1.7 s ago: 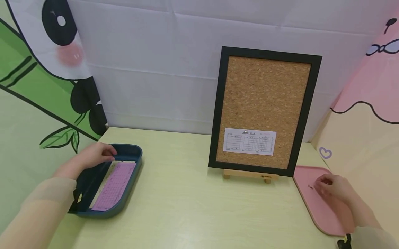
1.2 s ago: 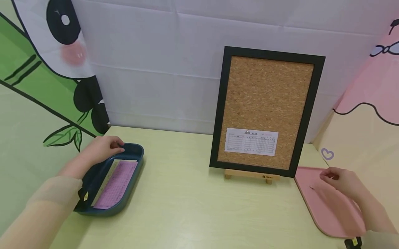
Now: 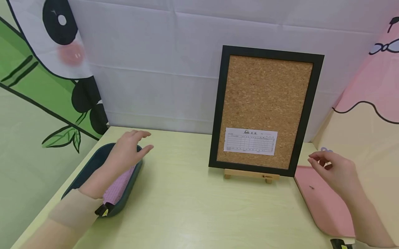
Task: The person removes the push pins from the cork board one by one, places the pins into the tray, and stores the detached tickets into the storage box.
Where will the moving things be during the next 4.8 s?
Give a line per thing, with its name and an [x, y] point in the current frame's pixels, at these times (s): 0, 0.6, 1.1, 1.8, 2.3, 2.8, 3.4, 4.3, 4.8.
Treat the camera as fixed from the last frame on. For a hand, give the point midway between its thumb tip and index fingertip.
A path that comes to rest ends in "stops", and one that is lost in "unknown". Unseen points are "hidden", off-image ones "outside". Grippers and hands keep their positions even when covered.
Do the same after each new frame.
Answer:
left hand: [146, 141] [160, 138] [177, 135] [201, 141] [214, 144] [218, 142] [223, 135] [225, 136] [225, 139]
right hand: [304, 160] [290, 148] [278, 143] [256, 138] [246, 135] [243, 133] stops

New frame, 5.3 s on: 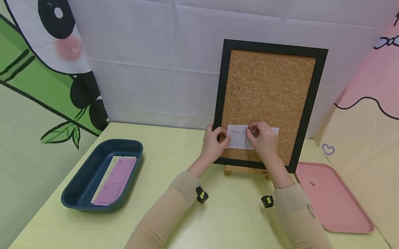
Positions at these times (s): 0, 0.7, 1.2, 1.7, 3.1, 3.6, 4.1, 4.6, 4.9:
white paper ticket: [249, 138] [249, 138] [248, 138] [248, 138] [244, 136] [237, 136] [234, 138] [229, 144] [222, 146]
small push pin: [248, 127] [248, 127] [248, 127] [248, 127] [255, 130] [263, 133] [273, 133] [287, 135] [296, 137]
left hand: [223, 137] [222, 136] [222, 136] [222, 136] [216, 135] [210, 133] [207, 134] [200, 134] [192, 134]
right hand: [242, 129] [243, 129] [243, 129] [244, 129] [250, 132] [259, 134] [270, 134] [284, 136] [294, 138]

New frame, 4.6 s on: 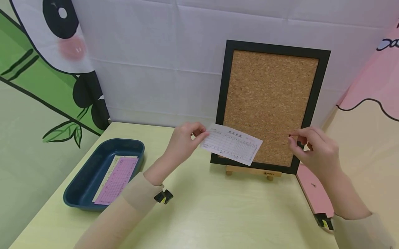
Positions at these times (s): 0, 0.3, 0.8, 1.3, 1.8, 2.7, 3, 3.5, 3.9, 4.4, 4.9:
white paper ticket: [231, 144] [224, 146] [205, 145] [182, 145] [155, 144] [113, 146] [103, 154] [103, 169] [111, 174] [117, 178] [117, 180]
small push pin: [290, 136] [299, 138] [314, 142] [324, 147] [329, 155] [328, 165] [328, 168] [322, 176] [320, 182] [320, 188] [319, 191]
left hand: [202, 134] [194, 134] [174, 130] [152, 129] [127, 129] [89, 127] [85, 130] [96, 141] [108, 148] [116, 154] [120, 157]
right hand: [287, 136] [297, 139] [313, 144] [322, 149] [327, 157] [324, 168] [323, 170] [318, 178] [315, 184] [314, 189] [312, 191]

